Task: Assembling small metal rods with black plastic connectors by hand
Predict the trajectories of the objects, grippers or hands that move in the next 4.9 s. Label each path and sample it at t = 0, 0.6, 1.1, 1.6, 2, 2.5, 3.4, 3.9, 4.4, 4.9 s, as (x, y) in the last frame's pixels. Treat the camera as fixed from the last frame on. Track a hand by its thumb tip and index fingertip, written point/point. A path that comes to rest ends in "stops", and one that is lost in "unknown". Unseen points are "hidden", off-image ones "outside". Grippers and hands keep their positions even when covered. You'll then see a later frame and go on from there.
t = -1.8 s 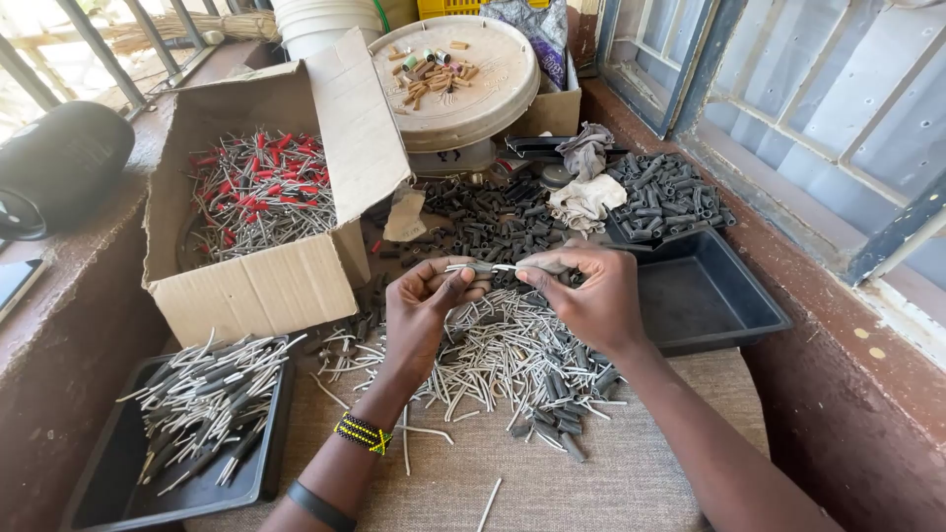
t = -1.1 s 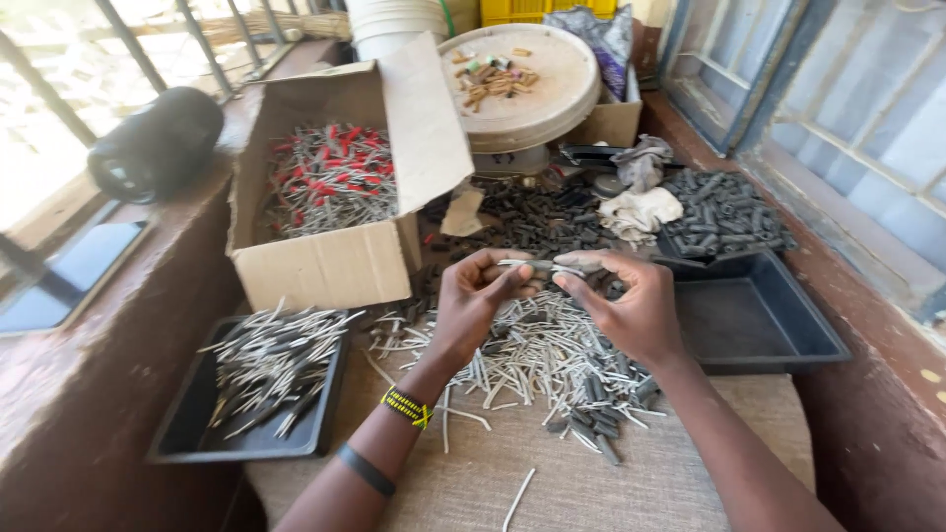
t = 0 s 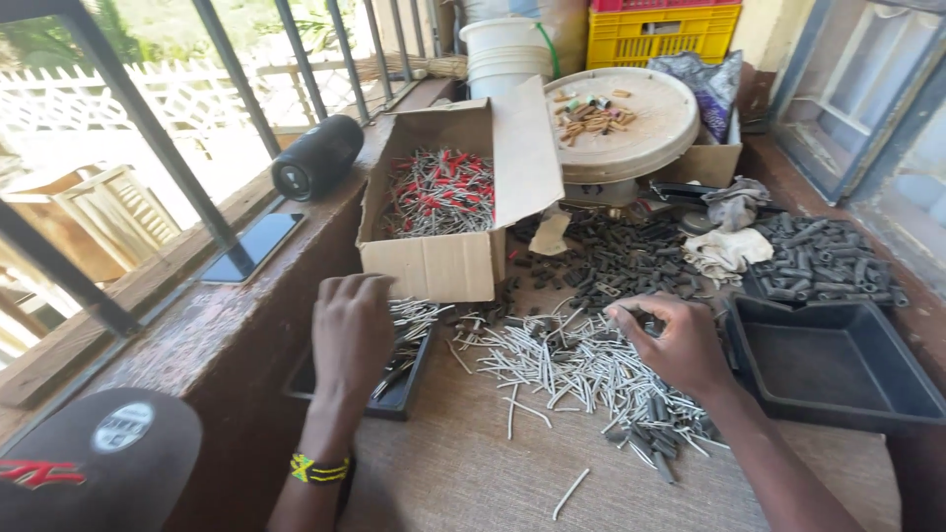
black connector with metal rods: hidden hidden hidden hidden (652, 290) (661, 289) (653, 294) (641, 305) (649, 297) (650, 293)
left hand: (380, 298)/(391, 284) (570, 338)/(595, 313) (570, 327)/(584, 320) (631, 335)/(642, 331) (634, 337)/(640, 329) (621, 294)/(620, 290) (597, 286)/(598, 288) (618, 303)/(622, 294) (600, 281)/(599, 263) (594, 256)/(590, 245)
right hand: (614, 310)/(609, 306) (620, 354)/(610, 337) (643, 342)/(625, 331) (674, 294)/(659, 279) (641, 292)/(627, 272) (649, 297)/(641, 281) (658, 308)/(652, 282) (636, 311)/(626, 293) (654, 303)/(651, 292) (648, 298)/(647, 282)

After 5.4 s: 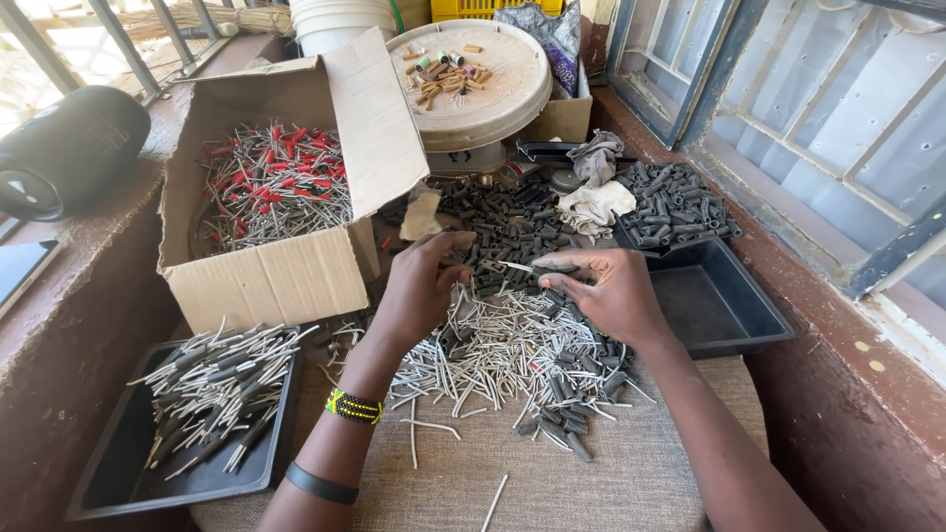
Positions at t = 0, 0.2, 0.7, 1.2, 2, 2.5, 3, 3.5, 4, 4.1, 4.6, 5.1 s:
black connector with metal rods: (541, 270) (537, 274) (526, 287) (527, 283) (544, 261) (542, 269) (535, 274) (534, 277) (532, 276) (530, 278) (539, 270) (528, 280)
left hand: (465, 265)/(469, 234) (477, 249)/(469, 219) (507, 255)/(488, 225) (514, 259)/(497, 240) (489, 303)/(490, 299) (512, 311)/(504, 307) (500, 267)/(503, 262) (510, 273)/(509, 270) (509, 272)/(510, 269) (509, 275)/(513, 272) (500, 256)/(511, 242) (514, 275)/(522, 267)
right hand: (542, 278)/(536, 256) (539, 280)/(532, 261) (527, 290)/(518, 274) (529, 290)/(521, 270) (551, 274)/(547, 254) (546, 277)/(542, 256) (534, 276)/(533, 259) (533, 279)/(530, 258) (530, 282)/(529, 263) (530, 284)/(530, 265) (540, 277)/(540, 259) (535, 283)/(529, 270)

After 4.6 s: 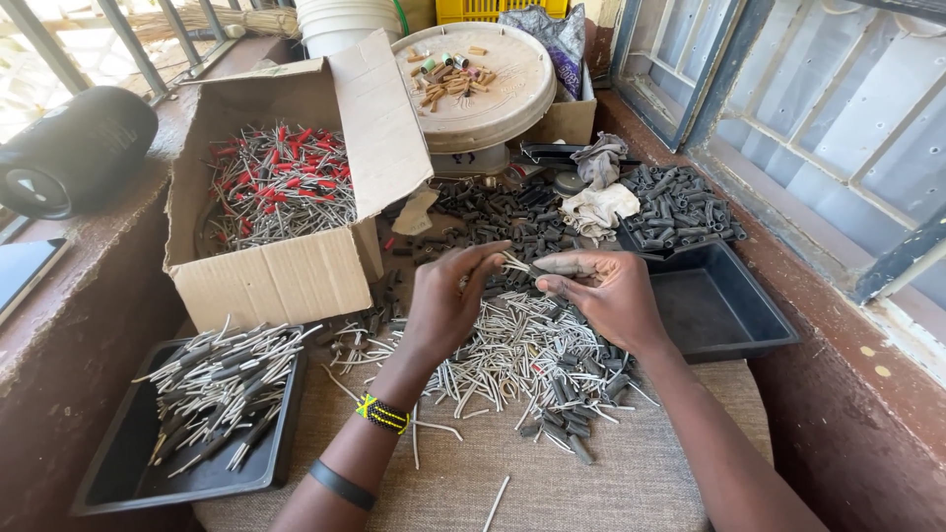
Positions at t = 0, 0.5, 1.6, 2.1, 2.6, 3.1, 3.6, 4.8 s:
left hand: (499, 258)/(510, 244) (513, 277)/(521, 269) (477, 276)/(481, 269) (478, 265)/(484, 260) (479, 267)/(487, 261) (487, 280)/(492, 279) (486, 291)/(488, 294) (497, 266)/(499, 267)
right hand: (540, 279)/(539, 261) (534, 285)/(528, 272) (541, 273)/(535, 258) (541, 274)/(536, 259) (543, 272)/(538, 258) (544, 278)/(536, 265) (538, 284)/(522, 273) (546, 277)/(533, 267)

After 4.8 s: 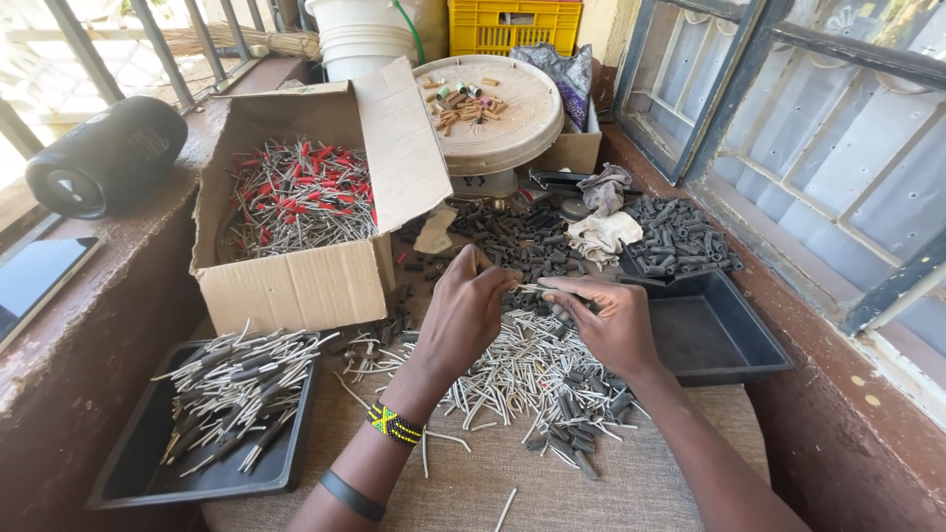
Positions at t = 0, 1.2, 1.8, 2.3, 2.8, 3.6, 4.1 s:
black connector with metal rods: (538, 290) (326, 351) (286, 355) hidden hidden hidden hidden
left hand: (511, 281)/(513, 282) (502, 310)/(501, 302) (499, 308)/(501, 293) (451, 319)/(462, 302) (487, 324)/(486, 324) (456, 314)/(476, 310) (432, 281)/(449, 278)
right hand: (558, 293)/(545, 283) (339, 348)/(334, 331) (321, 351)/(307, 349) (526, 379)/(504, 322) (530, 342)/(514, 340) (552, 298)/(544, 272) (485, 350)/(471, 341)

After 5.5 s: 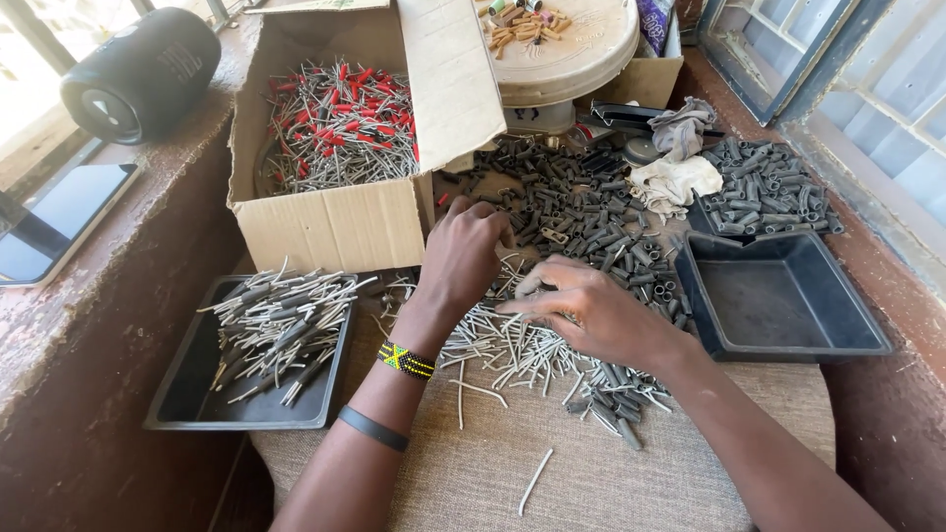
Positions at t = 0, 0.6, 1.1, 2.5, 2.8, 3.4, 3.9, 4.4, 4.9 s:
black connector with metal rods: hidden hidden hidden hidden hidden hidden (557, 250) (583, 251) (571, 240)
small bunch of metal rods: hidden hidden (507, 312) (511, 377) (530, 310) (567, 251) (583, 241) (616, 216) (617, 225)
left hand: (484, 240)/(502, 249) (488, 241)/(504, 251) (489, 243)/(504, 250) (488, 247)/(505, 253) (489, 248)/(506, 252) (530, 260)/(525, 258) (556, 244)/(559, 232) (582, 260)/(576, 232) (574, 245)/(569, 230)
right hand: (536, 317)/(515, 316) (525, 357)/(509, 359) (523, 321)/(509, 321) (515, 387)/(513, 375) (524, 324)/(519, 320) (578, 246)/(578, 277) (585, 234)/(608, 276) (609, 223)/(598, 237) (629, 206)/(609, 224)

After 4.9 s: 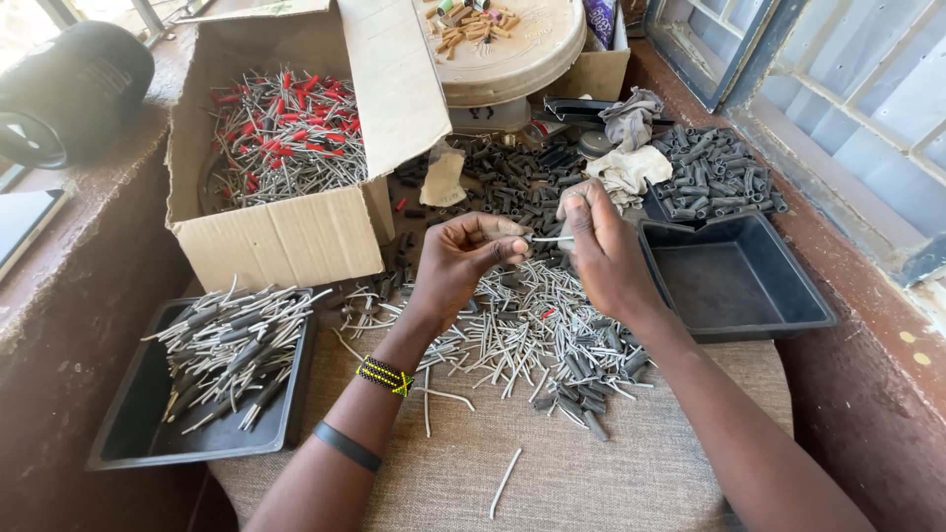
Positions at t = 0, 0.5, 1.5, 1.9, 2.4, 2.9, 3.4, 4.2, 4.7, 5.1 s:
black connector with metal rods: (523, 239) (537, 249) (518, 238) (518, 233) (519, 229) (510, 225) (515, 231) (521, 229) (515, 226) (513, 225)
small bunch of metal rods: (566, 222) (555, 220) (587, 205) (571, 208) (559, 219) (601, 192) (572, 201) (546, 225) (587, 196) (566, 216)
left hand: (526, 244)/(521, 230) (541, 256)/(535, 236) (520, 245)/(511, 230) (520, 241)/(511, 226) (521, 235)/(510, 220) (514, 231)/(502, 214) (519, 237)/(506, 220) (525, 239)/(513, 222) (520, 234)/(507, 216) (514, 231)/(503, 218)
right hand: (575, 202)/(559, 221) (558, 220)/(546, 227) (585, 198)/(580, 187) (571, 200)/(577, 199) (551, 217)/(528, 211) (585, 189)/(558, 180) (571, 202)/(563, 190) (537, 224)/(522, 210) (590, 195)/(568, 174) (567, 214)/(544, 200)

